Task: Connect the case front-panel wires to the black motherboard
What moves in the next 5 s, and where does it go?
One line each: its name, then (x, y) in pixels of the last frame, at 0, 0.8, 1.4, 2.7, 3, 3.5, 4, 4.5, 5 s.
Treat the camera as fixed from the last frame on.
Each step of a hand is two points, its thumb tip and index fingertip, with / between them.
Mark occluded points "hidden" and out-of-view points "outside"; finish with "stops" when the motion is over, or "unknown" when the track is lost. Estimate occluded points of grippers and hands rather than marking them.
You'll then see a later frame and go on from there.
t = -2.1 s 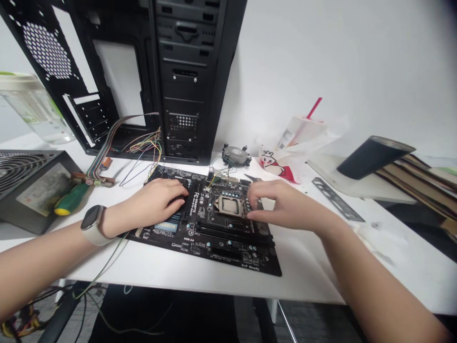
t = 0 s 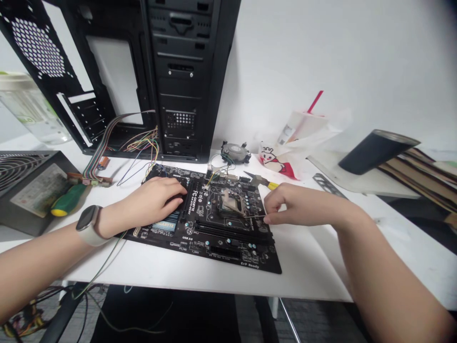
metal CPU socket bracket with lever: (232, 202) (238, 195) (244, 198) (236, 193) (228, 196) (223, 198) stops
left hand: (181, 197)/(186, 196) (180, 196)/(183, 193) (180, 195)/(184, 193) (179, 196)/(183, 193) (180, 196)/(184, 194) (179, 195)/(184, 193) (174, 192)/(186, 175) (176, 194)/(182, 192) (170, 182)/(171, 184)
right hand: (262, 221)/(282, 224) (257, 212)/(234, 179) (264, 206)/(252, 198) (232, 203)/(223, 191) (226, 204)/(210, 190) (228, 205)/(212, 193) (226, 207)/(214, 196) (224, 211)/(213, 201) (226, 212)/(213, 204)

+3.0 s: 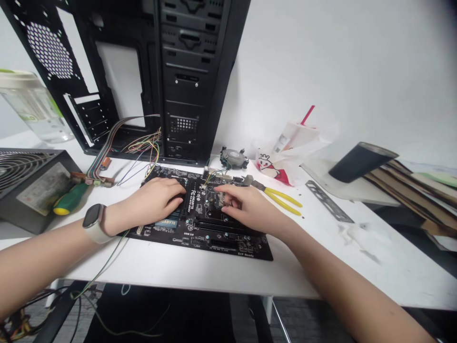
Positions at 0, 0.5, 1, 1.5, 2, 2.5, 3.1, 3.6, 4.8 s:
left hand: (182, 197)/(184, 196) (181, 197)/(185, 195) (176, 194)/(187, 177) (177, 195)/(183, 194) (173, 183)/(173, 186) (167, 180)/(172, 181) (163, 187)/(175, 189) (163, 187)/(173, 193) (163, 193)/(173, 198)
right hand: (225, 207)/(211, 193) (227, 208)/(212, 195) (225, 209)/(214, 199) (224, 213)/(213, 204) (225, 214)/(213, 207) (229, 216)/(216, 210) (197, 194)/(188, 196) (182, 199)/(176, 200) (182, 200)/(178, 199)

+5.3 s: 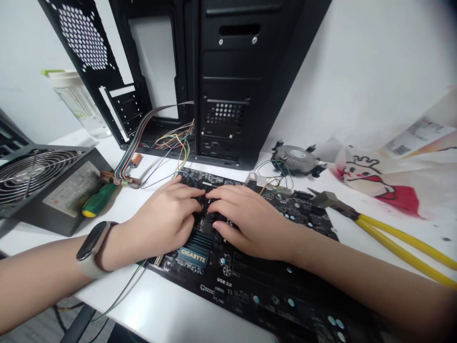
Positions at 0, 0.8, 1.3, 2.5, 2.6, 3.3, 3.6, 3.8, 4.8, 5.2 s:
left hand: (190, 210)/(201, 216) (187, 211)/(202, 217) (189, 207)/(203, 215) (195, 210)/(201, 206) (195, 211)/(201, 209) (193, 210)/(198, 205) (195, 209)/(200, 205) (195, 210)/(200, 206) (195, 200)/(201, 204) (193, 192)/(201, 197)
right hand: (214, 220)/(209, 214) (215, 220)/(205, 215) (214, 220)/(202, 216) (216, 220)/(210, 213) (216, 221)/(211, 213) (215, 221)/(208, 211) (215, 222)/(207, 212) (215, 222)/(206, 212) (216, 219)/(207, 211) (219, 206)/(207, 191)

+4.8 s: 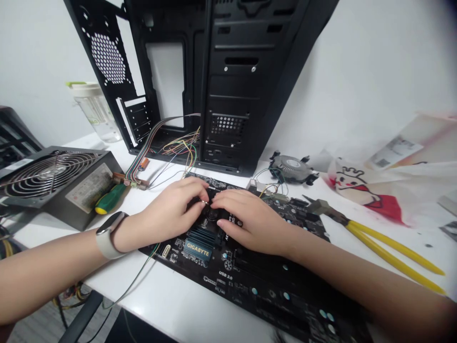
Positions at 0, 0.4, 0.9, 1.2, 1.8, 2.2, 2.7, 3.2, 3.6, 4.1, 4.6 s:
silver coin cell battery: (206, 202) (211, 205) (217, 209) (220, 204) (219, 208) (217, 211) stops
left hand: (200, 201)/(205, 205) (200, 192)/(206, 197) (208, 208)/(215, 214) (206, 208)/(212, 201) (214, 214)/(215, 204) (214, 214)/(216, 209) (211, 214)/(212, 210) (210, 213)/(212, 212) (210, 213)/(212, 212) (208, 211)/(212, 210) (199, 211)/(213, 217)
right hand: (218, 219)/(210, 211) (222, 205)/(212, 193) (216, 215)/(216, 210) (222, 209)/(222, 206) (220, 213)/(219, 201) (221, 213)/(218, 203) (224, 209)/(218, 203) (226, 208)/(219, 212) (230, 205)/(215, 213) (230, 206)/(215, 216) (229, 207)/(214, 217)

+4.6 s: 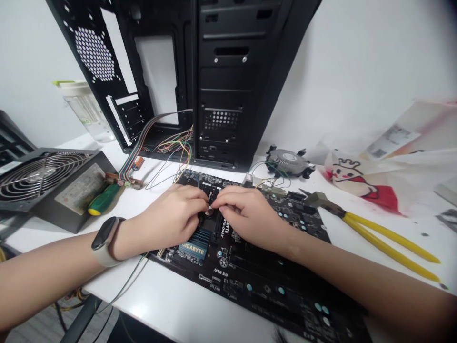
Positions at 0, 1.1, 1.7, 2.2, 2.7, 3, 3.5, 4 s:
left hand: (194, 209)/(208, 214) (201, 224)/(202, 221) (191, 206)/(209, 194) (191, 205)/(210, 186) (211, 215)/(220, 208) (247, 245)/(249, 226) (248, 249)/(253, 219) (250, 254)/(254, 238)
right hand: (224, 204)/(209, 214) (223, 205)/(211, 212) (222, 206)/(206, 217) (221, 211)/(203, 216) (311, 224)/(289, 222) (297, 247)/(272, 243) (305, 282)/(265, 242) (342, 253)/(327, 264)

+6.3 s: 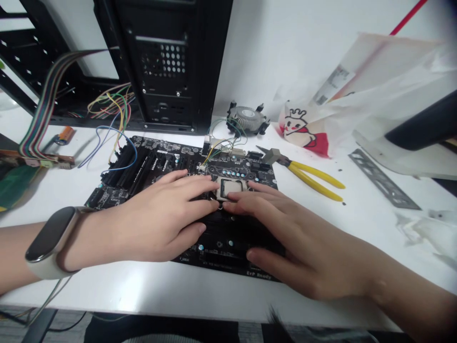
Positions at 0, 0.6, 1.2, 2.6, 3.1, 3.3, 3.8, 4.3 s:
left hand: (200, 218)/(216, 211) (201, 220)/(218, 212) (201, 220)/(218, 210) (139, 205)/(172, 163) (152, 212)/(178, 189) (179, 205)/(198, 188) (196, 213)/(207, 189) (198, 210)/(205, 189)
right hand: (250, 243)/(229, 214) (247, 243)/(224, 217) (238, 250)/(221, 214) (269, 173)/(261, 163) (260, 175)/(253, 165) (262, 177)/(254, 168) (263, 183)/(253, 171) (257, 186)/(244, 170)

